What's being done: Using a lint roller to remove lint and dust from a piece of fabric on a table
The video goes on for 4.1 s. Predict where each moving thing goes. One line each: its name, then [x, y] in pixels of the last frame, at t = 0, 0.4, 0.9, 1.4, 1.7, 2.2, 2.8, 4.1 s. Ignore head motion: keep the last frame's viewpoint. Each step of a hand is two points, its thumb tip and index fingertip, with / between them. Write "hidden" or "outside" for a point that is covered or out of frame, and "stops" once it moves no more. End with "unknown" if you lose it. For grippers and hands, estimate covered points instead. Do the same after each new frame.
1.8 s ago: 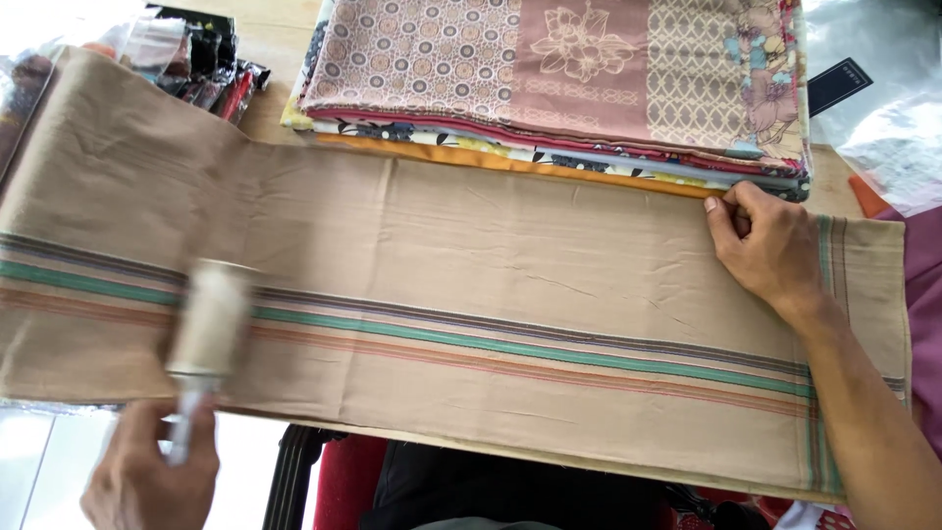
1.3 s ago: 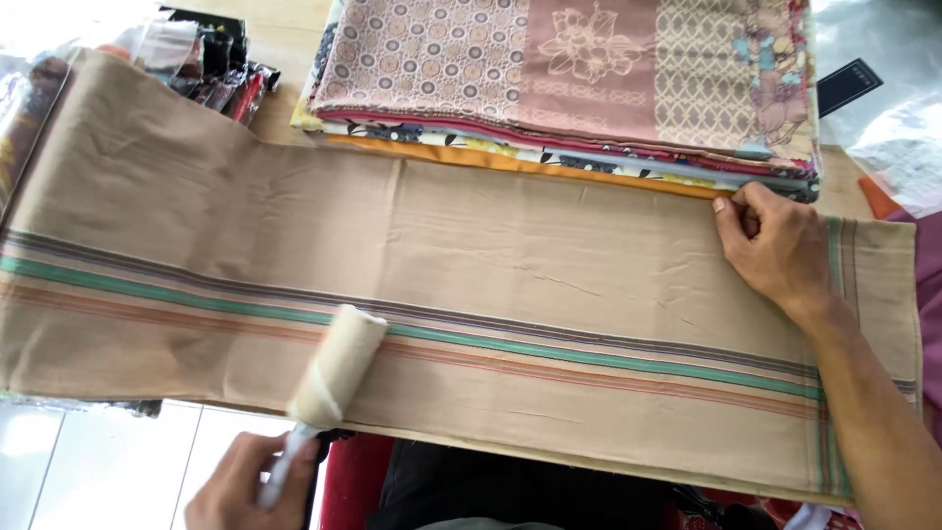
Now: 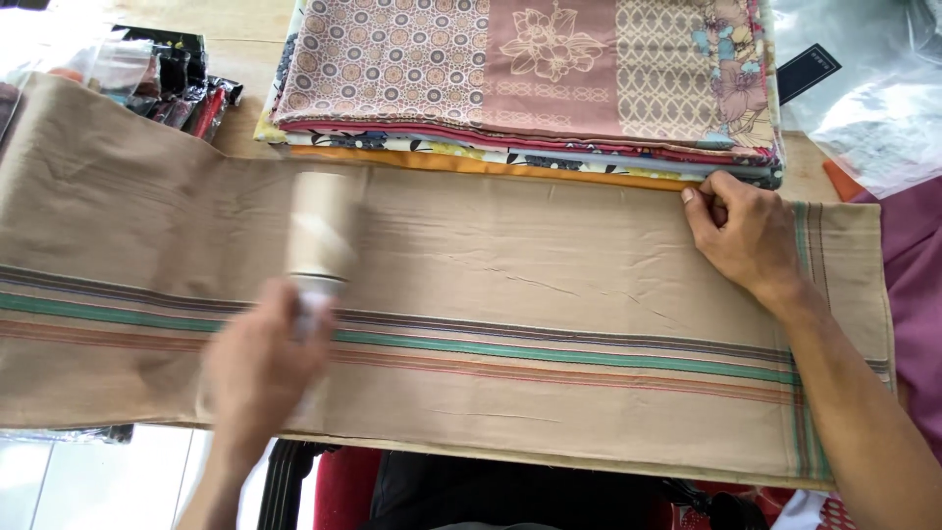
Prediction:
lint roller with white handle: [319, 250] [349, 248] [413, 257] [375, 252] [239, 222] [249, 226] [223, 220] [296, 271]
left hand: [334, 309]/[302, 326] [345, 301]/[312, 313] [392, 310]/[363, 318] [355, 306]/[318, 322] [270, 273]/[237, 293] [267, 276]/[236, 297] [251, 272]/[218, 293] [289, 337]/[256, 355]

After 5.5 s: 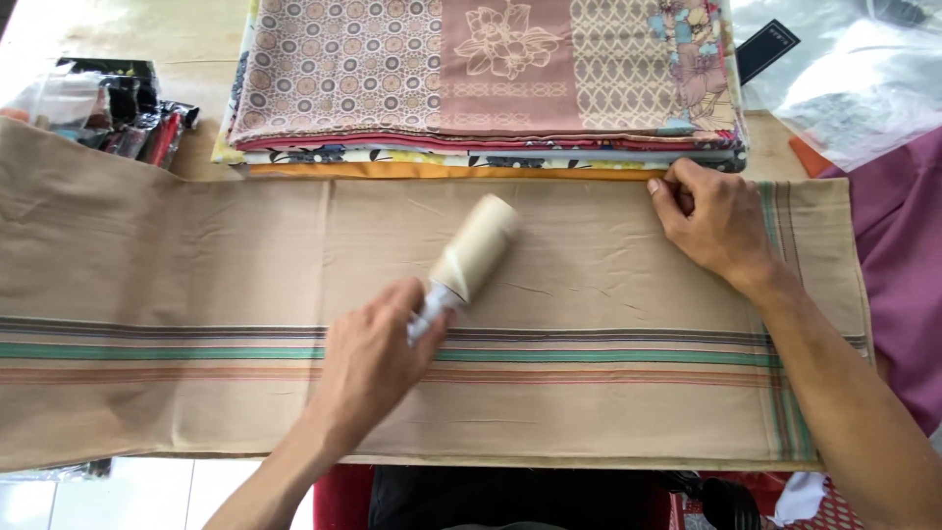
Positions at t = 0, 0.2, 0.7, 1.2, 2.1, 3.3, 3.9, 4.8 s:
lint roller with white handle: [465, 264] [407, 227] [437, 233] [449, 251] [401, 233] [229, 237] [317, 261] [264, 295]
left hand: [442, 311]/[412, 311] [415, 294]/[385, 297] [436, 291]/[403, 300] [430, 300]/[401, 308] [409, 294]/[377, 301] [252, 292]/[224, 311] [298, 312]/[264, 335] [251, 355]/[223, 374]

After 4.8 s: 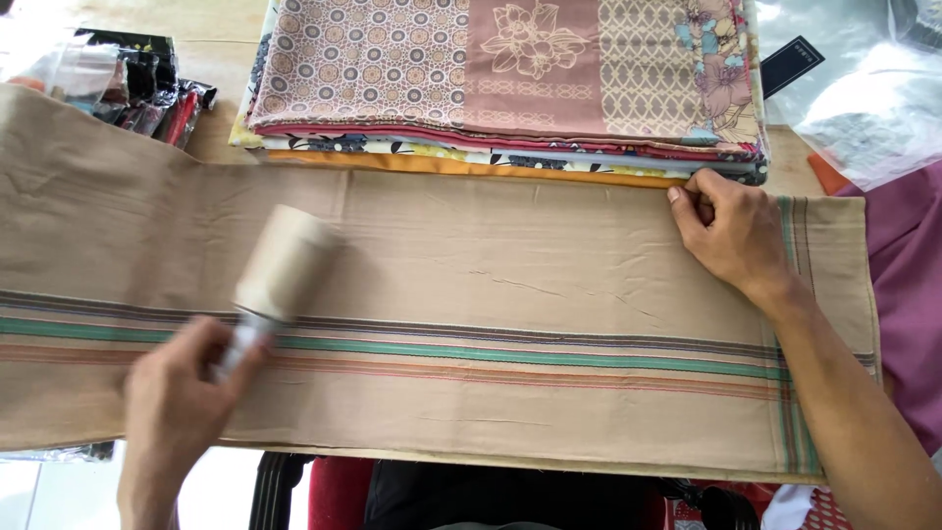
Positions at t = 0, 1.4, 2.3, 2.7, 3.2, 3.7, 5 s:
lint roller with white handle: [277, 283] [210, 374] [299, 399] [411, 439] [341, 407] [326, 368] [326, 309]
left hand: [262, 343]/[231, 361] [239, 435]/[209, 464] [294, 462]/[275, 482] [374, 494]/[353, 490] [330, 477]/[303, 490] [337, 438]/[305, 447] [302, 367]/[263, 385]

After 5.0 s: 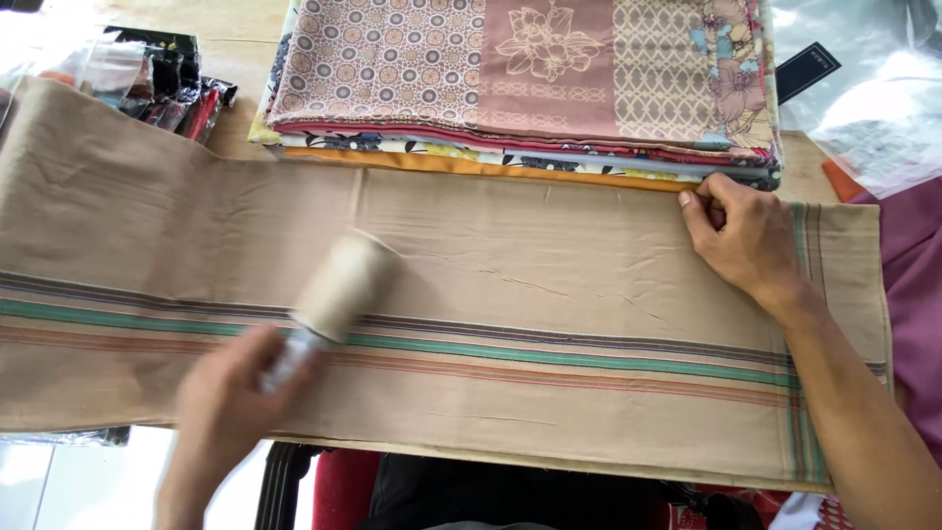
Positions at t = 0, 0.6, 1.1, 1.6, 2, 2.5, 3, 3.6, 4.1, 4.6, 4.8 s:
lint roller with white handle: [336, 303] [349, 264] [427, 248] [414, 272] [296, 233] [267, 223] [259, 224] [328, 245] [284, 232] [254, 221] [361, 263]
left hand: [311, 359]/[273, 375] [332, 318]/[306, 323] [405, 298]/[378, 302] [381, 314]/[343, 328] [314, 297]/[280, 311] [287, 278]/[261, 293] [282, 288]/[253, 298] [331, 307]/[292, 326] [291, 290]/[259, 314] [272, 273]/[244, 290] [333, 309]/[298, 322]

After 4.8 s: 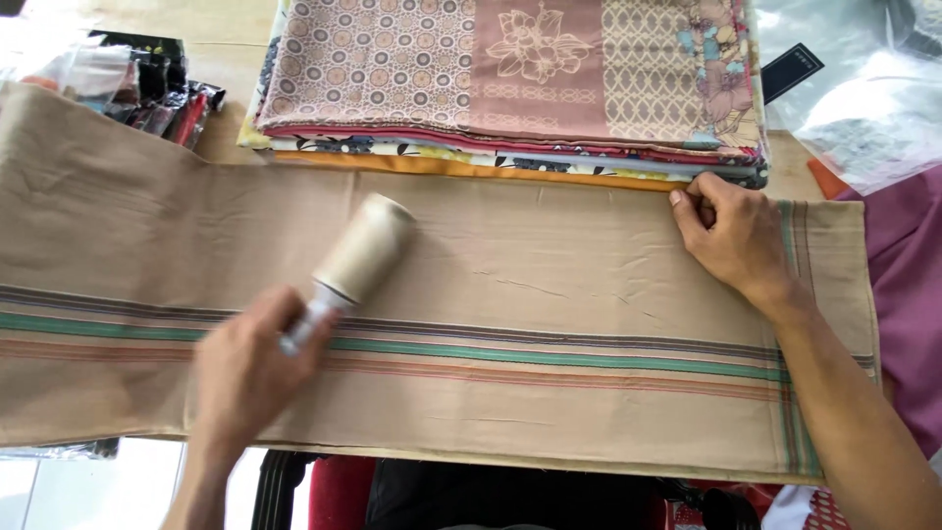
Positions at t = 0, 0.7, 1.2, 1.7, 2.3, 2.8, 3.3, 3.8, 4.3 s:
lint roller with white handle: [353, 266] [219, 225] [252, 231] [217, 229] [213, 230] [260, 224] [404, 205] [539, 203] [461, 233]
left hand: [326, 313]/[290, 327] [241, 273]/[209, 300] [255, 287]/[228, 303] [237, 278]/[205, 301] [233, 280]/[204, 299] [261, 274]/[229, 295] [377, 241]/[394, 265] [518, 236]/[515, 252] [419, 149]/[400, 155]
right hand: [677, 194]/[697, 211] [674, 194]/[693, 210] [675, 195]/[695, 211] [676, 196]/[695, 212] [676, 195]/[695, 211] [676, 196]/[694, 211] [663, 198]/[679, 207] [528, 232]/[516, 274] [454, 279]/[482, 296]

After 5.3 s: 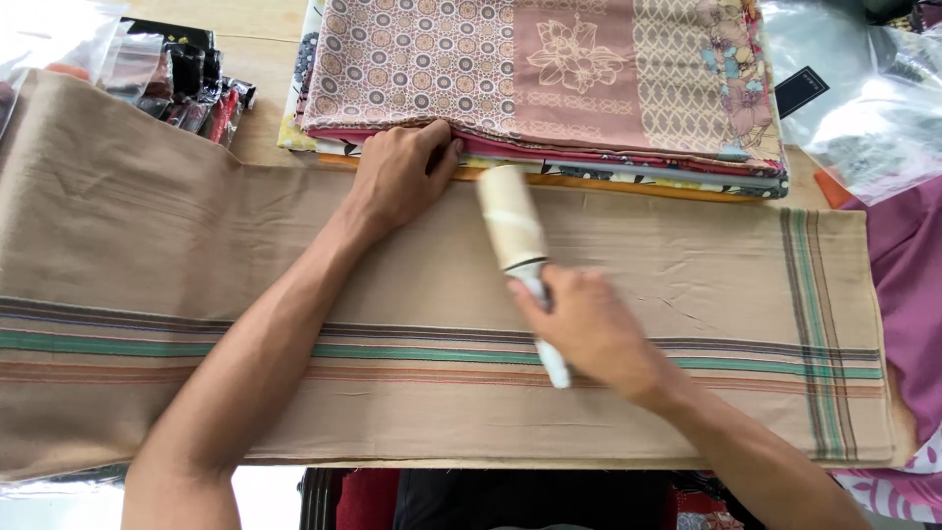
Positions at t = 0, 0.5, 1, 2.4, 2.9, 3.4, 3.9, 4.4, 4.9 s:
lint roller with white handle: [518, 246] [633, 250] [738, 264] [660, 293] [812, 281] [613, 319] [787, 287] [703, 290] [567, 359]
left hand: [460, 148]/[441, 151] [515, 176]/[508, 183] [555, 271]/[576, 203] [552, 268]/[571, 199] [550, 256]/[567, 194] [551, 256]/[569, 194] [552, 255]/[570, 194] [557, 265]/[574, 211] [541, 245]/[574, 212]
right hand: [516, 287]/[543, 312] [616, 290]/[639, 319] [720, 300]/[743, 336] [667, 363]/[685, 340] [785, 332]/[807, 330] [638, 395]/[655, 359] [758, 348]/[787, 335] [707, 360]/[726, 340] [610, 434]/[620, 397]

